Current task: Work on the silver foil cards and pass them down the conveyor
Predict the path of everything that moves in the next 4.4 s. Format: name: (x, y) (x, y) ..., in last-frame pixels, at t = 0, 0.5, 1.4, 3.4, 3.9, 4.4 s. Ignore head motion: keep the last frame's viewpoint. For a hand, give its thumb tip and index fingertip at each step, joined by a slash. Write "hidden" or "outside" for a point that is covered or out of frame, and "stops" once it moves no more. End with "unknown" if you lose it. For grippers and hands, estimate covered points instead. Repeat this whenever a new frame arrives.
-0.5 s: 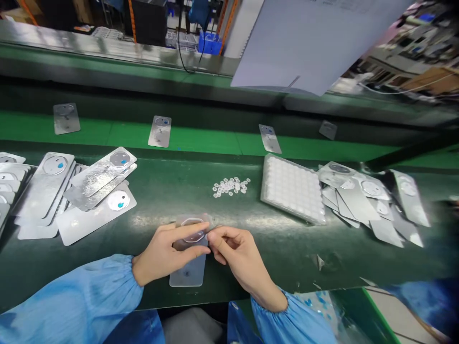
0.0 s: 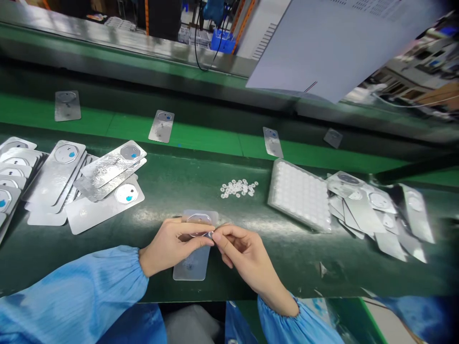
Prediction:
silver foil card: (194, 246) (191, 249) (162, 105) stops
silver foil card: (161, 126) (161, 126) (145, 114) (194, 253) (347, 226) (355, 207)
silver foil card: (273, 142) (273, 142) (273, 142) (273, 142) (273, 142) (245, 123)
left hand: (214, 241)/(216, 229) (213, 246)/(187, 190) (158, 102)/(137, 97) (217, 230)/(213, 224) (240, 166)/(235, 145) (253, 133)/(243, 132)
right hand: (212, 234)/(211, 246) (207, 228)/(208, 241) (234, 217)/(214, 231) unknown

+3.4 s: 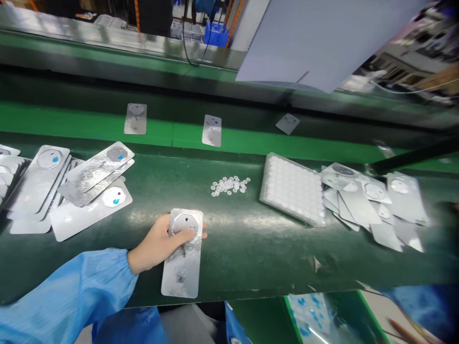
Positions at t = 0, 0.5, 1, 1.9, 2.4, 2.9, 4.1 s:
silver foil card: (183, 253) (340, 218) (348, 199) (348, 199) (348, 199) (348, 199) hidden
silver foil card: (212, 130) (212, 130) (225, 120) (184, 241) (185, 239) (217, 244) (355, 202)
silver foil card: (288, 123) (288, 123) (288, 123) (288, 123) (288, 123) (288, 123) (258, 121)
left hand: (201, 230)/(200, 224) (227, 164)/(221, 142) (238, 129)/(228, 129) (195, 225)/(197, 205) (193, 226)/(200, 207) (244, 219)/(232, 207) (277, 158)/(261, 154)

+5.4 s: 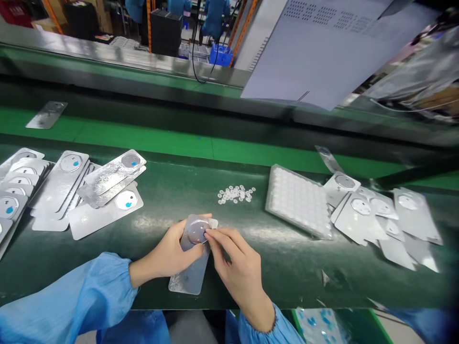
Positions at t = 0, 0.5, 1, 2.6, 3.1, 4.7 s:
silver foil card: (192, 255) (189, 254) (190, 257) hidden hidden (375, 220)
silver foil card: (111, 174) (111, 174) (111, 174) (113, 165) (127, 160) (190, 241)
left hand: (206, 245)/(211, 218) (208, 236)/(213, 224) (206, 238)/(213, 224) (138, 159)/(127, 142) (141, 141)/(134, 138) (205, 220)/(202, 223)
right hand: (214, 237)/(206, 234) (216, 242)/(206, 233) (213, 239)/(206, 237) (279, 209)/(273, 200) (168, 204)/(167, 192) (209, 225)/(198, 217)

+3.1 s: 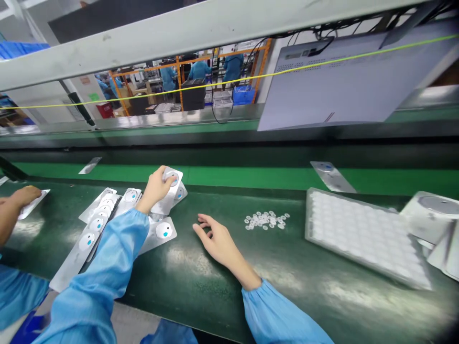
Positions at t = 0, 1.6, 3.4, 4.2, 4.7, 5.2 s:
silver foil card: (166, 192) (216, 259) outside outside stops
silver foil card: (332, 177) (332, 177) (272, 170) (252, 173) (248, 149) (254, 273)
left hand: (176, 178)/(172, 177) (227, 240)/(227, 245) (272, 175)/(271, 155) (265, 170)/(265, 158) (251, 151)/(244, 145) (255, 253)/(251, 246)
right hand: (196, 225)/(196, 217) (231, 245)/(221, 237) outside (271, 232)/(261, 226) (283, 220)/(287, 204) (252, 275)/(243, 288)

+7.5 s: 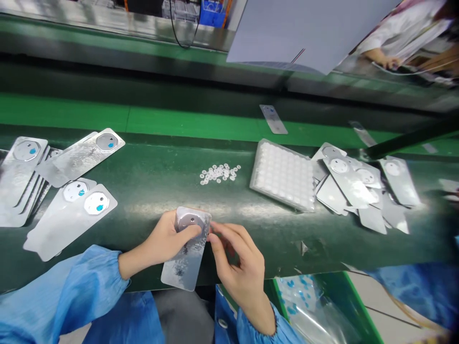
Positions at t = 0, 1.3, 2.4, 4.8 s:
silver foil card: (186, 249) (190, 252) (201, 240) (340, 180)
left hand: (203, 227)/(205, 228) (203, 237)/(199, 238) (238, 219)/(230, 217) unknown
right hand: (215, 236)/(207, 224) (207, 233)/(199, 224) (303, 278)/(283, 254) (334, 275)/(311, 282)

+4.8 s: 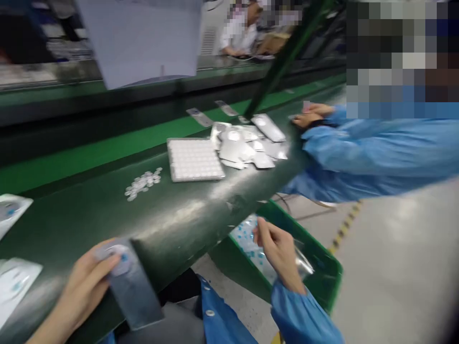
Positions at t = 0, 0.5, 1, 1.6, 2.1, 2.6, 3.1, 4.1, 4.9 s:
silver foil card: hidden (86, 292) (95, 293) (90, 296) (94, 293) (93, 296) (86, 296) (98, 287) (101, 284)
right hand: (250, 221)/(246, 235) (136, 263)/(145, 259) (137, 262)/(125, 258) (135, 258)/(122, 256) (134, 256)/(127, 258) (133, 254)/(127, 259) (238, 222)/(244, 223) (142, 263)/(124, 261) (138, 261)/(123, 255)

